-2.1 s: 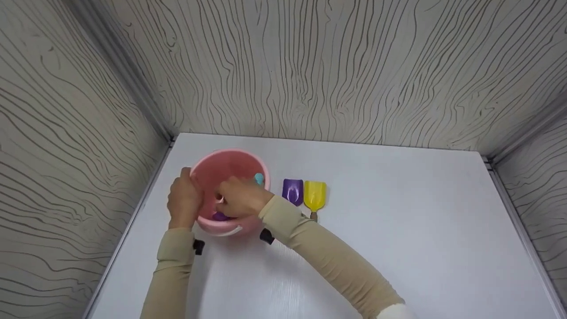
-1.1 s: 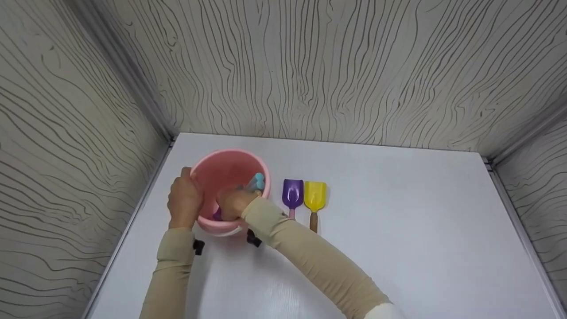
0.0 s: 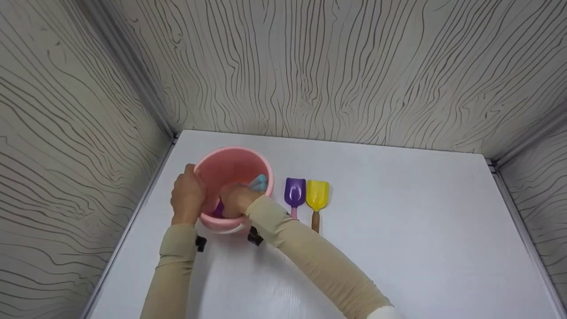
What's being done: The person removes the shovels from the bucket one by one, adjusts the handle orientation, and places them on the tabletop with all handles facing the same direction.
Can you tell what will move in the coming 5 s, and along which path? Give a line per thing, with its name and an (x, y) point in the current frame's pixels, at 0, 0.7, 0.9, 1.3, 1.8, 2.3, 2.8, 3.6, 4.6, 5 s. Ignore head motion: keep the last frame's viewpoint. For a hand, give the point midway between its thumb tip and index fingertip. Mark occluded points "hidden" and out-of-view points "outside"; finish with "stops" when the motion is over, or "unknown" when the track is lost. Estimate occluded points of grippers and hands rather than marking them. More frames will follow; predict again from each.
purple shovel with pink handle: (220, 207) (224, 196) (226, 188) (230, 182) (243, 174) (268, 171) (302, 167) (329, 186) (343, 208) (343, 212)
right hand: (235, 219) (240, 210) (244, 206) (243, 195) (255, 193) (279, 185) (310, 182) (336, 200) (349, 223) (349, 226)

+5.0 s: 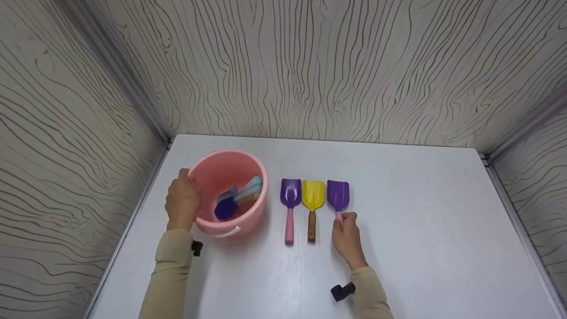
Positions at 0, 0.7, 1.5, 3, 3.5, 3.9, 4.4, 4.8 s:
right hand: (345, 225) (343, 227) (342, 233) (339, 237) (327, 207) (302, 184) (262, 179) (240, 199)

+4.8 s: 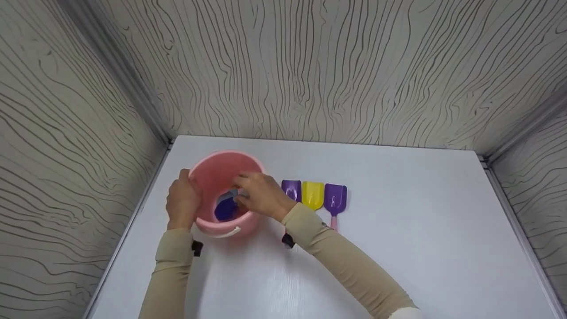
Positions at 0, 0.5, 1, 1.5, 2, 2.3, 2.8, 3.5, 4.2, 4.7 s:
dark blue shovel with wooden handle: (230, 206) (230, 206) (230, 206) (228, 208) (227, 209) (226, 210) (224, 209) (224, 198) (230, 183) (243, 179)
right hand: (240, 200) (234, 208) (232, 206) (235, 204) (237, 203) (236, 205) (238, 205) (242, 200) (244, 199) (250, 188)

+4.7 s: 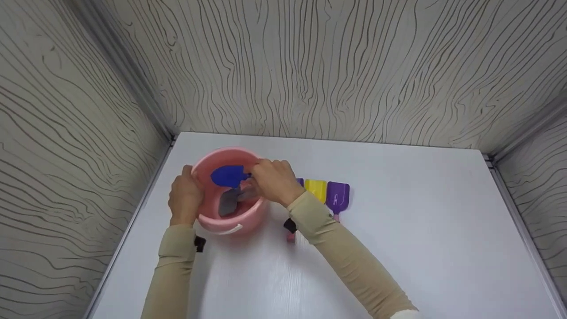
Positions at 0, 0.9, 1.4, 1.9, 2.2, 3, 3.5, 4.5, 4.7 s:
dark blue shovel with wooden handle: (245, 176) (263, 177) (279, 180) (295, 183) (301, 186) (317, 188) (333, 196) (361, 211) (362, 214)
right hand: (253, 185) (272, 187) (287, 191) (302, 193) (307, 195) (324, 198) (340, 207) (368, 224) (370, 227)

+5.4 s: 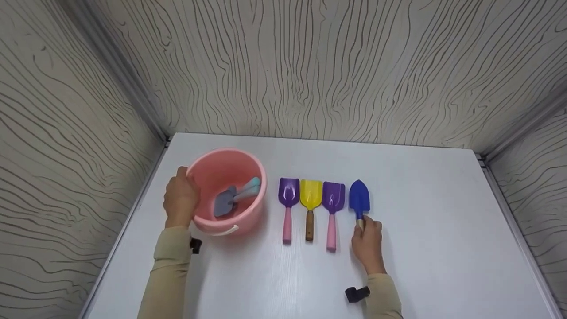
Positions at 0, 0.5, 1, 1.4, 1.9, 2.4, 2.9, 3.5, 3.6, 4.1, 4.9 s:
right hand: (369, 227) (365, 227) (364, 228) (362, 226) (352, 197) (322, 185) (281, 178) (245, 192) (242, 193) (238, 199) (237, 199)

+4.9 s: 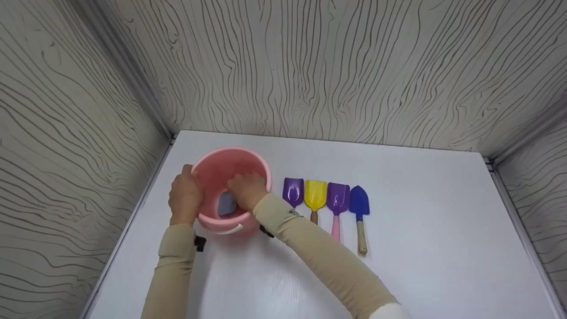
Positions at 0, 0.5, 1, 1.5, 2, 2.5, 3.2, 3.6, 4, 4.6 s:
light blue shovel: (229, 202) (228, 202) (226, 201) (223, 201) (223, 199) (226, 195) (226, 186) (233, 183) (238, 186) (254, 181)

